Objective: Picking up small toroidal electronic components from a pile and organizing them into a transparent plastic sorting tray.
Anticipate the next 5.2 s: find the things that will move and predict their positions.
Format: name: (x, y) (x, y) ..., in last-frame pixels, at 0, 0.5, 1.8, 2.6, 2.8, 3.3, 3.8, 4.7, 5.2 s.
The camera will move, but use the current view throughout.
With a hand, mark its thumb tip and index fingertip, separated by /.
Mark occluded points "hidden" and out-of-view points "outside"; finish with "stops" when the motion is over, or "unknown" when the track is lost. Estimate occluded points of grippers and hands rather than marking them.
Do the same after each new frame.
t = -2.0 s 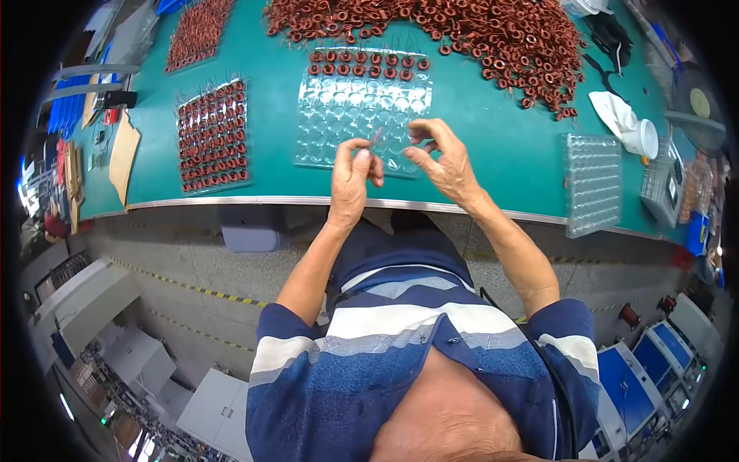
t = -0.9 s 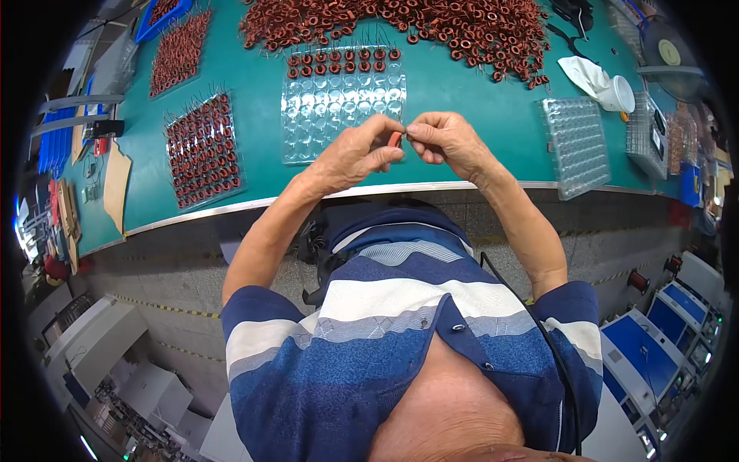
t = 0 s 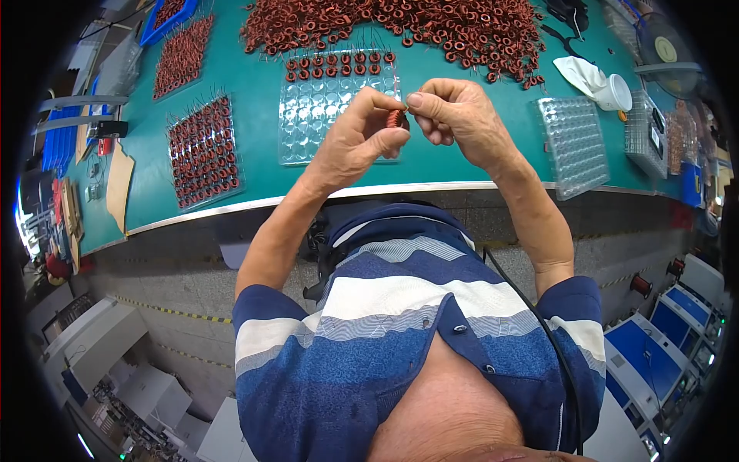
copper-wound toroidal coil: (395, 119) (393, 113) (345, 135) (336, 144) (342, 144) (345, 145) (357, 139) (364, 95) (386, 66)
left hand: (400, 130)/(401, 110) (404, 123)/(389, 103) (355, 133)/(375, 137) (353, 144)/(359, 139) (358, 146)/(359, 139) (361, 147)/(366, 141) (363, 143)/(376, 144) (371, 138)/(364, 123) (390, 170)/(383, 140)
right hand: (411, 97)/(418, 117) (411, 104)/(418, 108) (373, 111)/(361, 120) (364, 125)/(369, 140) (359, 132)/(365, 138) (368, 126)/(367, 121) (380, 122)/(372, 124) (386, 90)/(387, 87) (397, 62)/(399, 52)

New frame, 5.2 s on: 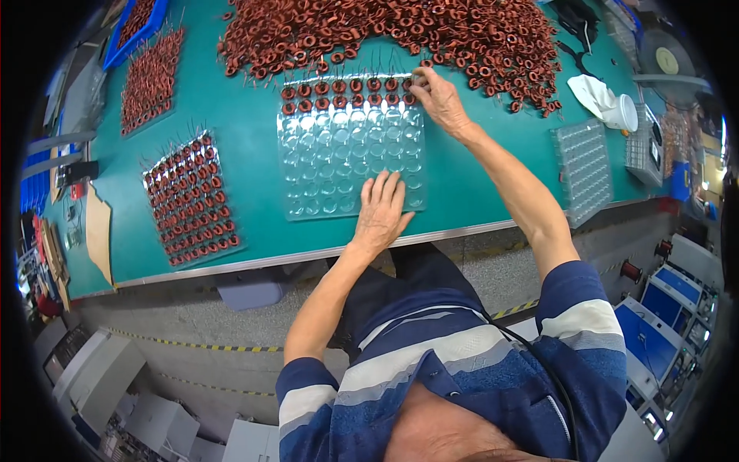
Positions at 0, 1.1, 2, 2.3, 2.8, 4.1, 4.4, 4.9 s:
copper-wound toroidal coil: hidden hidden (429, 186) (430, 188) (442, 201) (452, 197) (444, 203) (443, 206)
left hand: (410, 215)/(403, 183) (419, 212)/(410, 186) (442, 190)/(439, 175) (439, 190)/(437, 171) (454, 208)/(458, 191) (463, 202)/(463, 178) (455, 210)/(465, 196) (459, 209)/(463, 198)
right hand: (413, 87)/(416, 75) (425, 55)/(432, 58) (447, 161)/(440, 162) (459, 177)/(461, 170) (472, 215)/(478, 210) (493, 178)/(475, 188) (492, 176)/(479, 163) (495, 185)/(483, 178)

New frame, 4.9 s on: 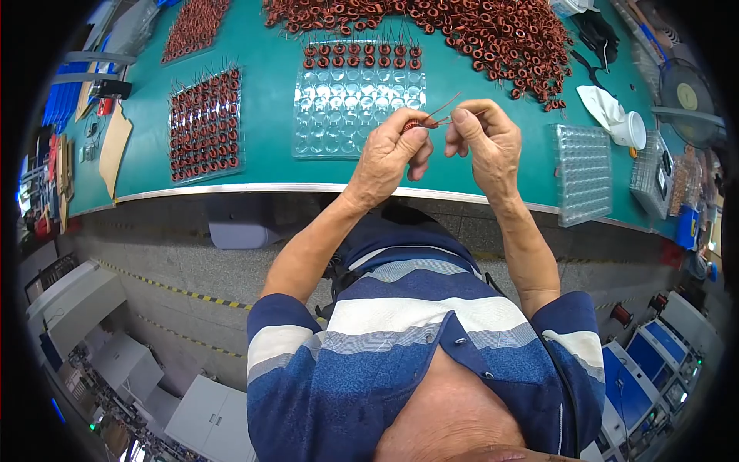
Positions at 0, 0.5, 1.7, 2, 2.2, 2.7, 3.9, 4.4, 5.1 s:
copper-wound toroidal coil: (412, 127) (429, 134) (440, 133) (427, 135) (414, 136) (383, 133) (416, 75) stops
left hand: (425, 129)/(435, 129) (436, 135)/(437, 115) (440, 122)/(453, 133) (437, 136)/(437, 119) (426, 137)/(426, 123) (394, 133)/(400, 123) (341, 162)/(333, 147) (325, 179)/(322, 168) (345, 183)/(347, 175)
right hand: (460, 111)/(452, 110) (451, 121)/(445, 134) (454, 117)/(450, 110) (457, 112)/(450, 113) (460, 110)/(440, 112) (424, 120)/(422, 123) (425, 73)/(424, 69) (460, 36)/(469, 47) (466, 41)/(471, 41)

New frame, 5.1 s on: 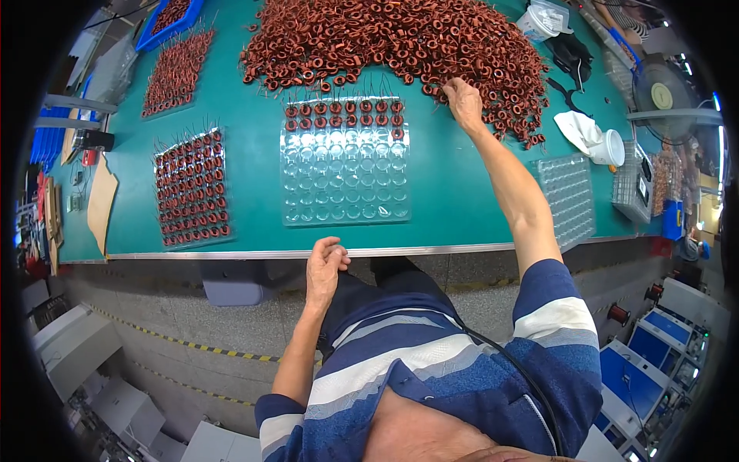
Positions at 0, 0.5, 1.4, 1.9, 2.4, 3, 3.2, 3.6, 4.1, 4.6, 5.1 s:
copper-wound toroidal coil: hidden (439, 130) (436, 205) (445, 216) (438, 205) (433, 208) (429, 202) (429, 205) (433, 216) (422, 223) (432, 228)
left hand: (339, 248)/(339, 239) (405, 167)/(396, 144) (453, 212)/(449, 199) (461, 229)/(462, 205) (454, 220)/(455, 201) (447, 219)/(446, 201) (440, 211)/(440, 192) (446, 220)/(449, 200) (446, 230)/(447, 206) (428, 219)/(434, 215) (431, 222)/(443, 220)
right hand: (445, 86)/(449, 84) (457, 142)/(455, 145) (464, 189)/(460, 184) (472, 194)/(468, 185) (492, 188)/(477, 195) (481, 184)/(463, 191) (475, 228)/(473, 222) (493, 188)/(470, 188) (481, 201)/(458, 213) (461, 194)/(457, 202) (467, 187)/(468, 201)

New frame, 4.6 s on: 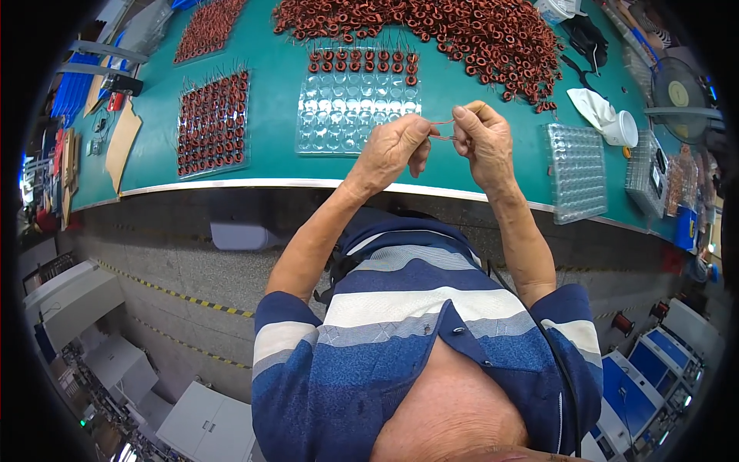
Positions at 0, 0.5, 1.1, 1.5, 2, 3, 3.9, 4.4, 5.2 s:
copper-wound toroidal coil: (423, 133) (432, 137) (426, 141) (423, 143) (420, 138) (425, 138) (410, 139) (401, 74) (397, 78)
left hand: (427, 124)/(435, 131) (429, 124)/(444, 135) (432, 142)/(438, 143) (429, 143)/(440, 147) (423, 138)/(434, 144) (431, 145)/(426, 132) (413, 138)/(412, 124) (335, 181)/(326, 166) (323, 205)/(325, 198)
right hand: (459, 106)/(458, 118) (465, 101)/(467, 118) (463, 117)/(454, 116) (460, 117)/(447, 118) (447, 107)/(439, 107) (443, 133)/(448, 141) (428, 125)/(426, 115) (409, 68)/(408, 64) (458, 49)/(459, 47)

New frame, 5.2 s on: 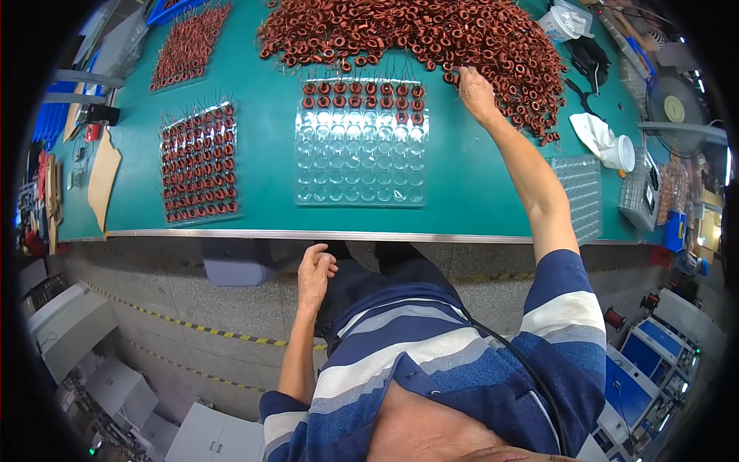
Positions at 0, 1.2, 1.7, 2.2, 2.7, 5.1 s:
copper-wound toroidal coil: hidden hidden (458, 149) (451, 191) (450, 200) (449, 211)
left hand: (326, 255)/(327, 246) (327, 259)/(328, 251) (404, 183)/(410, 172) (460, 200)/(454, 183) (462, 211)/(463, 194) (460, 211)/(459, 211)
right hand: (461, 76)/(462, 73) (480, 63)/(487, 59) (463, 143)/(456, 142) (477, 187)/(461, 176) (477, 189)/(478, 185) (486, 189)/(475, 185)

